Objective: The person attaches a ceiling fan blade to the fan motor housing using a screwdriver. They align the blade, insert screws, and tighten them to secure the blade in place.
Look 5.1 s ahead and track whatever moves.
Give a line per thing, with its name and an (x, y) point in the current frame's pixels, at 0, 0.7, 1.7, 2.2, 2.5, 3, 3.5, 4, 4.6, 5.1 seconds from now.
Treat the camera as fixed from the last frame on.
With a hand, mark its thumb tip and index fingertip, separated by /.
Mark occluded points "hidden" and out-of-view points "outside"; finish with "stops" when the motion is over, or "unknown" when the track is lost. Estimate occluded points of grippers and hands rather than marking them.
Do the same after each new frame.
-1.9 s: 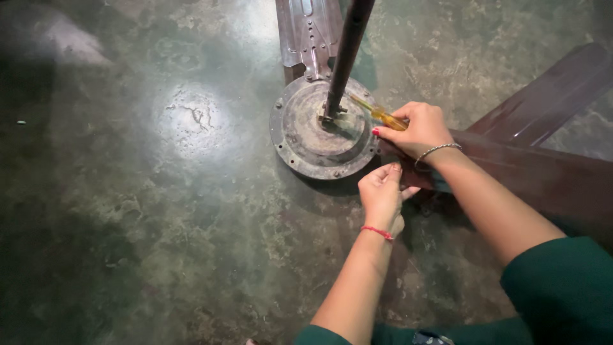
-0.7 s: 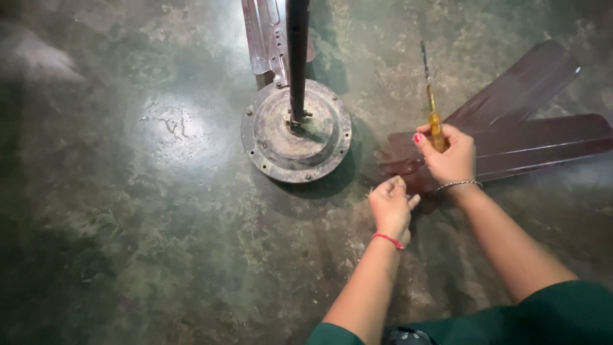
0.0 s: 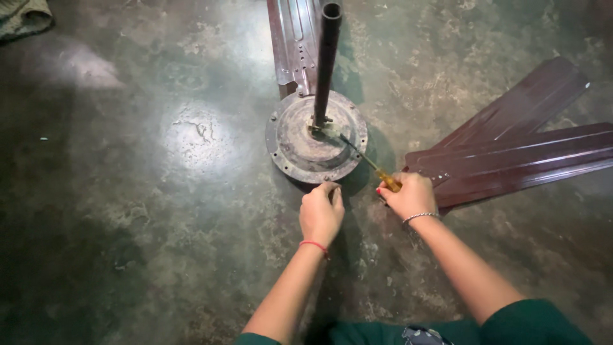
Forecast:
yellow-handled screwdriver: (377, 171) (406, 146) (435, 144) (426, 158) (420, 156) (395, 137) (392, 137) (394, 134) (393, 132) (374, 115)
fan motor housing with downrod: (317, 137) (317, 137) (289, 142) (290, 140) (293, 145) (293, 142) (297, 140) stops
dusty brown fan blade: (294, 40) (294, 40) (458, 98) (498, 185) (500, 189) (474, 183) stops
left hand: (339, 190)/(339, 186) (344, 113)/(297, 90) (308, 81)/(301, 104) (303, 79)/(297, 110) (312, 96)/(290, 97) (342, 181)/(334, 150) (338, 180)/(339, 149) stops
right hand: (379, 188)/(386, 182) (398, 164)/(397, 175) (435, 158)/(445, 146) (432, 173)/(438, 159) (431, 171)/(429, 154) (412, 143)/(407, 128) (405, 138)/(407, 129) (408, 131)/(410, 124) (405, 131)/(412, 125) (385, 106)/(395, 112)

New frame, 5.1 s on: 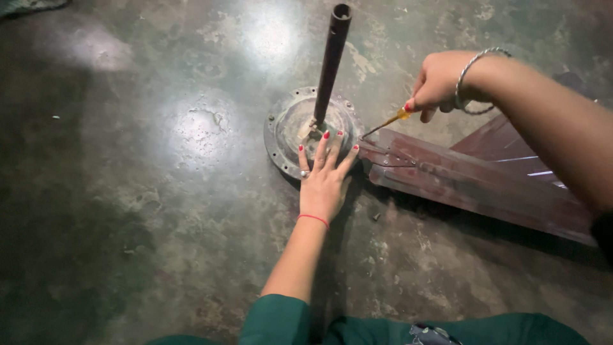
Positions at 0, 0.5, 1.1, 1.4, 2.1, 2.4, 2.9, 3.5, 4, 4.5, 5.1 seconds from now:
yellow-handled screwdriver: (397, 117) (380, 129) (387, 130) (399, 128) (395, 128) (383, 130) (397, 125) (383, 130) (389, 128) (385, 127) (390, 126)
right hand: (409, 108)/(417, 115) (387, 120)/(419, 116) (410, 135)/(416, 124) (410, 127)/(418, 133) (402, 130)/(422, 122) (406, 129)/(418, 125) (410, 120)/(419, 126) (388, 110)/(414, 109) (407, 139)/(414, 122) (410, 124)/(404, 116) (411, 126)/(396, 114)

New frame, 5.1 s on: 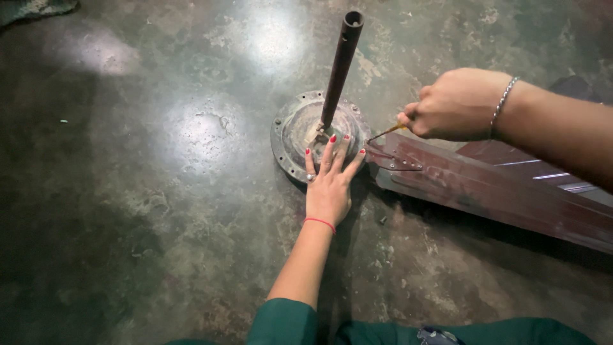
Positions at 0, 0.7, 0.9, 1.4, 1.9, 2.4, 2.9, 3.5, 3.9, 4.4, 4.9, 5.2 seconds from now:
yellow-handled screwdriver: (397, 127) (382, 136) (389, 133) (401, 129) (389, 132) (396, 126) (397, 132) (396, 126) (400, 124) (398, 125) (398, 131) (413, 120)
left hand: (342, 182)/(362, 151) (384, 173)/(383, 171) (384, 174)/(386, 169) stops
right hand: (417, 127)/(402, 115) (410, 134)/(409, 134) (402, 134)/(424, 122) (408, 142)/(439, 127) (420, 129)/(410, 120) (406, 128)/(423, 131) (425, 140)/(429, 131) (405, 150)/(396, 117) (421, 121)/(439, 115) (412, 120)/(442, 117) (420, 115)/(402, 115) (431, 120)/(431, 107)

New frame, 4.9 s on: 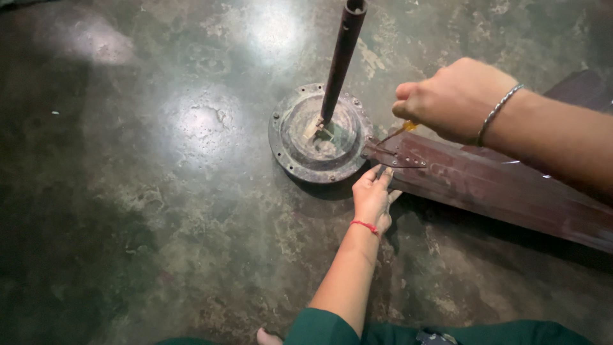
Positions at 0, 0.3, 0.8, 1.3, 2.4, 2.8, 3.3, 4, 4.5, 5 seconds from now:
yellow-handled screwdriver: (404, 128) (420, 117) (413, 124) (404, 124) (406, 121) (398, 129) (397, 125) (400, 122) (402, 123) (405, 118)
right hand: (428, 112)/(409, 112) (438, 118)/(439, 104) (431, 126)/(438, 113) (413, 109)/(438, 115) (433, 122)/(430, 115) (414, 123)/(440, 115) (422, 116)/(421, 116) (419, 134)/(414, 112) (428, 112)/(415, 108) (430, 122)/(440, 110)

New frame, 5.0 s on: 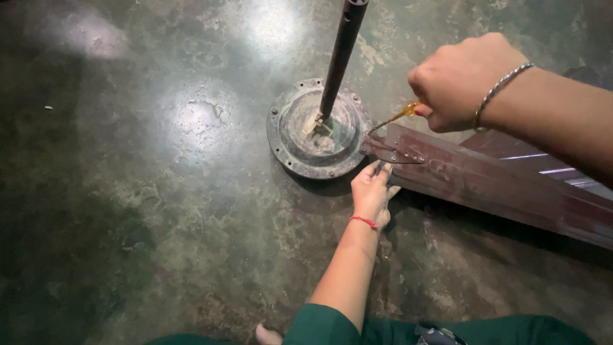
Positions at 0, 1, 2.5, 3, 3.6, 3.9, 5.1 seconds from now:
yellow-handled screwdriver: (404, 112) (415, 112) (416, 183) (406, 199) (429, 167) (426, 161) (389, 138)
left hand: (388, 166)/(387, 159) (386, 166)/(387, 160) (371, 170)/(374, 170) (346, 184)/(352, 177) (379, 166)/(386, 165) stops
right hand: (429, 116)/(439, 104) (447, 113)/(439, 100) (403, 188)/(407, 184) (400, 203)/(406, 195) (432, 176)/(435, 159) (440, 172)/(439, 154) (405, 144)/(412, 129)

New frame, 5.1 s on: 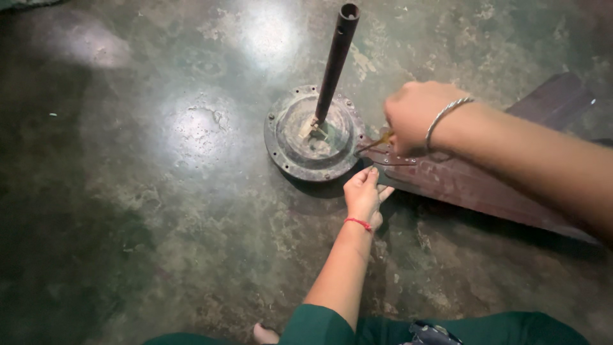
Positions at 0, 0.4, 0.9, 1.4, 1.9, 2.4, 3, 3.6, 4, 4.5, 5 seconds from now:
yellow-handled screwdriver: (383, 141) (394, 141) (395, 147) (400, 145) (398, 146) (390, 141) (387, 137) (378, 145) (383, 141) (373, 145) (398, 134)
right hand: (398, 146)/(404, 132) (408, 138)/(419, 145) (409, 143)/(422, 150) (415, 142)/(427, 146) (412, 141)/(429, 151) (408, 144)/(415, 135) (398, 144)/(408, 128) (415, 152)/(420, 149) (403, 155)/(404, 140) (406, 153)/(415, 151) (416, 140)/(427, 128)

